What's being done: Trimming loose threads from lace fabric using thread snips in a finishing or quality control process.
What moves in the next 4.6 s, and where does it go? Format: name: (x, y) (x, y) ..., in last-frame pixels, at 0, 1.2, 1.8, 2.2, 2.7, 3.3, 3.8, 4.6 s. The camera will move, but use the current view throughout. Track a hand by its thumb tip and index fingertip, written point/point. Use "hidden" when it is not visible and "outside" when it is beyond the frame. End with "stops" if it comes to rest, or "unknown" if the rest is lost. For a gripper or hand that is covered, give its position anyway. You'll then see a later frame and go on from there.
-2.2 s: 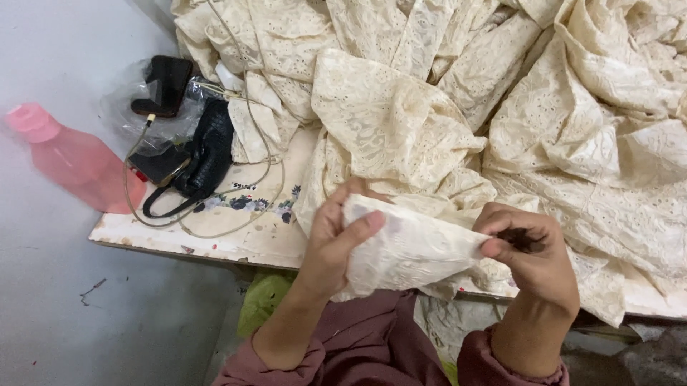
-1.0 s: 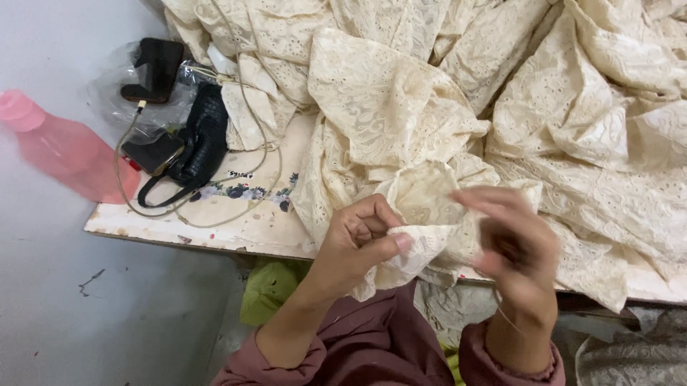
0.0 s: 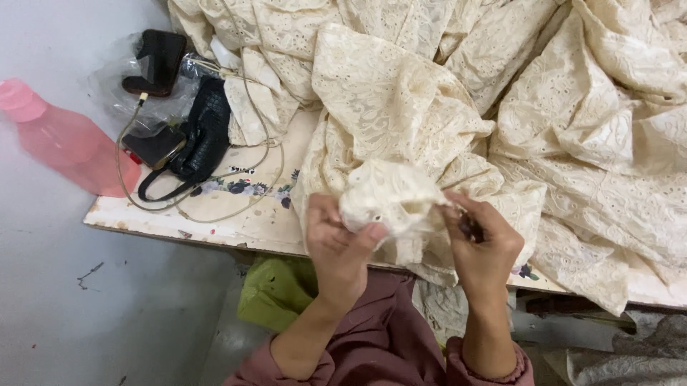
cream lace garment: (399, 161) (401, 165) (403, 167) (402, 166) (403, 168) (407, 167) (404, 166) (410, 172)
black thread snips: (469, 225) (543, 231) (503, 220) (476, 246) (530, 245) (469, 241) (464, 241) (519, 232)
left hand: (376, 222)/(346, 220) (390, 236)/(381, 214) (434, 243)/(428, 243) (394, 215)/(399, 214) (404, 240)/(402, 234) (403, 241)/(392, 204) (402, 240)/(395, 200) (435, 275)/(440, 274)
right hand: (443, 209)/(457, 193) (525, 214)/(503, 255) (461, 208)/(456, 226) (437, 236)/(433, 236) (480, 227)/(479, 241) (458, 246)/(470, 225) (448, 244)/(455, 232) (477, 219)/(466, 230)

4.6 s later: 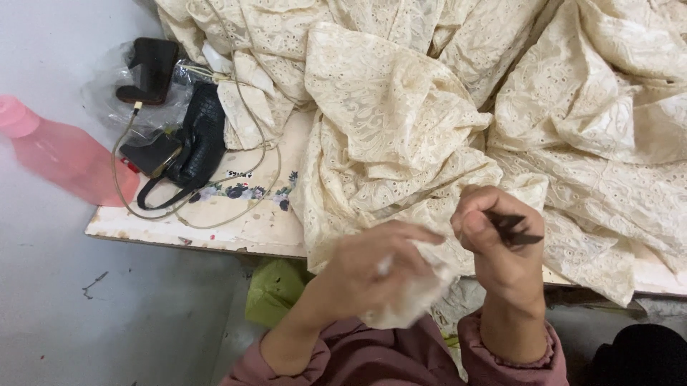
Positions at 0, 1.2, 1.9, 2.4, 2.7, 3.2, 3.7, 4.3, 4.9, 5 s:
cream lace garment: (399, 172) (399, 169) (389, 162) (395, 163) (397, 165) (391, 164) (389, 166) (391, 164) (388, 165) (393, 160)
black thread snips: (512, 228) (494, 244) (434, 232) (492, 278) (536, 289) (469, 274) (516, 302) (419, 248) (517, 260) (467, 228)
left hand: (428, 275)/(433, 274) (394, 234)/(398, 204) (252, 197)/(244, 189) (345, 248)/(361, 257) (348, 240)/(363, 254) (386, 241)/(375, 244) (376, 231)/(362, 230) (383, 229)/(363, 230) (328, 216)/(318, 215) (303, 200)/(299, 195)
right hand: (469, 217)/(459, 228) (443, 254)/(445, 254) (410, 240)/(417, 202) (441, 279)/(449, 243) (484, 283)/(487, 282) (411, 268)/(426, 242) (480, 305)/(463, 299) (419, 259)/(432, 239) (470, 245)/(470, 238) (427, 229)/(444, 201)

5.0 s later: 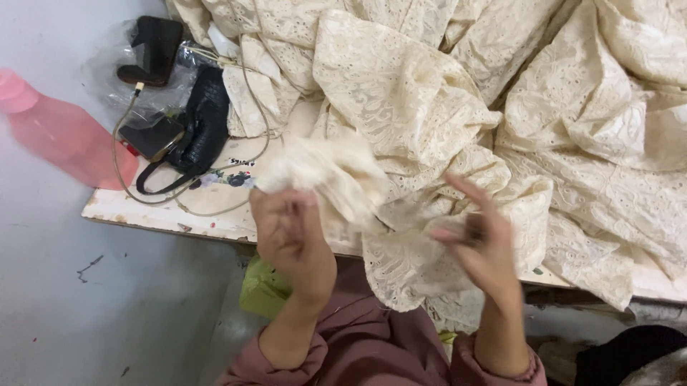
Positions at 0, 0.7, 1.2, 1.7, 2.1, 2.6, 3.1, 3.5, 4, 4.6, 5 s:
cream lace garment: (406, 159) (417, 185) (415, 150) (413, 169) (399, 169) (380, 185) (385, 178) (391, 182) (395, 183) (402, 174) (414, 171)
black thread snips: (473, 232) (492, 223) outside outside (673, 99) (533, 110) (553, 237) (571, 311) (533, 281) (644, 341) (539, 282)
left hand: (312, 196)/(308, 190) (350, 134)/(361, 132) (305, 41)/(334, 10) (455, 189)/(480, 186) (417, 166)/(419, 164) (449, 262)/(475, 251) (473, 236)/(452, 187) (461, 224)/(462, 259) (488, 280)/(484, 280) (468, 241)/(435, 276) (478, 243)/(441, 274)
right hand: (432, 231)/(451, 203) (464, 215)/(488, 175) (659, 126)/(659, 85) (620, 73)/(626, 68) (606, 74)/(610, 65) (484, 114)/(496, 97) (506, 215)/(518, 201) (533, 294)/(544, 266) (492, 251)/(481, 266) (591, 317)/(564, 321) (519, 290)/(543, 275)

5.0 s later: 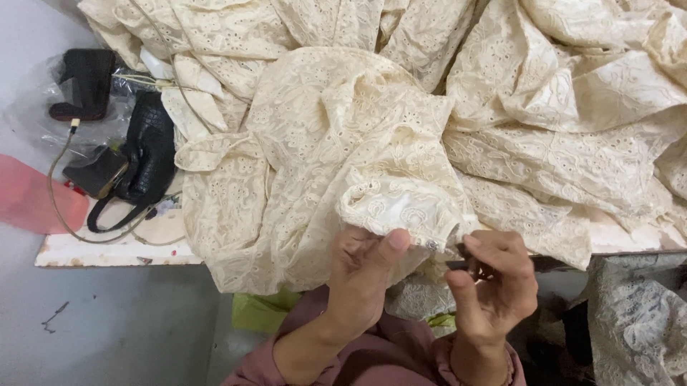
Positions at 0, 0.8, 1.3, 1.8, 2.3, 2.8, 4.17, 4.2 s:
cream lace garment: (335, 174) (331, 178) (331, 182) (322, 180) (311, 177) (297, 208) (291, 213) (291, 214)
black thread snips: (472, 263) (475, 280) (558, 299) (552, 244) (430, 242) (445, 204) (443, 262) (442, 259)
left hand: (405, 236)/(376, 272) (433, 244)/(435, 222) (339, 208)/(335, 194) (308, 217)/(322, 238) (322, 248)/(325, 232) (342, 241)/(336, 282) (331, 234)/(319, 287) (331, 234)/(319, 288)
right hand: (455, 274)/(475, 255) (449, 248)/(490, 242) (531, 257)/(548, 260) (521, 212)/(537, 213) (411, 218)/(411, 212) (437, 204)/(427, 178) (418, 261)/(412, 264) (413, 256)/(416, 251)

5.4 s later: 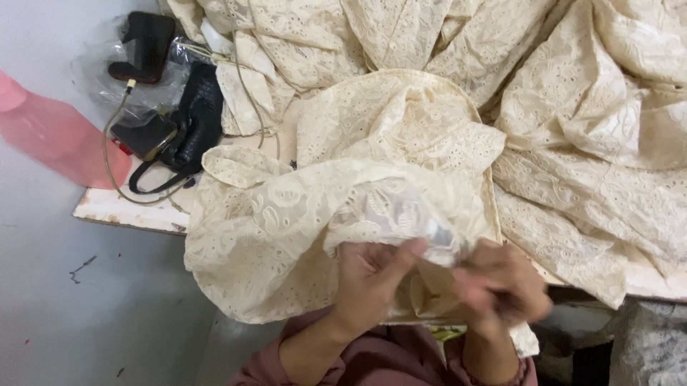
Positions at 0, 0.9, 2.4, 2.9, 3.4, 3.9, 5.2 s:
black thread snips: (496, 298) (480, 276) (478, 252) (475, 247) (512, 254) (453, 230) (482, 241)
left hand: (417, 248)/(411, 288) (427, 267)/(438, 252) (428, 266)/(430, 256) (433, 266)/(436, 257) (425, 245)/(436, 248) (403, 259)/(417, 243) (390, 268)/(405, 253)
right hand: (461, 277)/(458, 272) (454, 250)/(464, 248) (472, 255)/(493, 246) (472, 249)/(488, 246) (469, 269)/(496, 249) (447, 235)/(463, 224) (488, 242)/(496, 241)

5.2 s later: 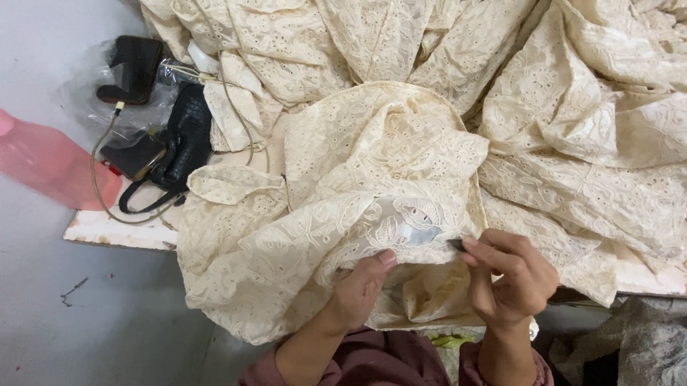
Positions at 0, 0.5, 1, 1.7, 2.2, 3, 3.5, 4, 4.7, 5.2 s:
black thread snips: (462, 247) (480, 250) (499, 253) (541, 265) (483, 261) (472, 289) (534, 365) (489, 348) (438, 330) (443, 276)
left hand: (378, 277)/(393, 261) (386, 242)/(414, 305) (359, 245)/(366, 240) (365, 225)/(359, 236) (354, 234)/(363, 193) (364, 245)/(370, 193) (363, 226)/(374, 201) (304, 162)/(317, 143) (344, 198)/(349, 193) (358, 239)/(354, 253)
right hand: (467, 247)/(474, 246) (435, 304)/(428, 293) (480, 210)/(478, 224) (520, 209)/(515, 223) (426, 249)/(443, 219) (435, 268)/(435, 281) (491, 342)/(495, 340) (415, 358)/(397, 361) (404, 309)/(402, 304) (411, 247)/(409, 253)

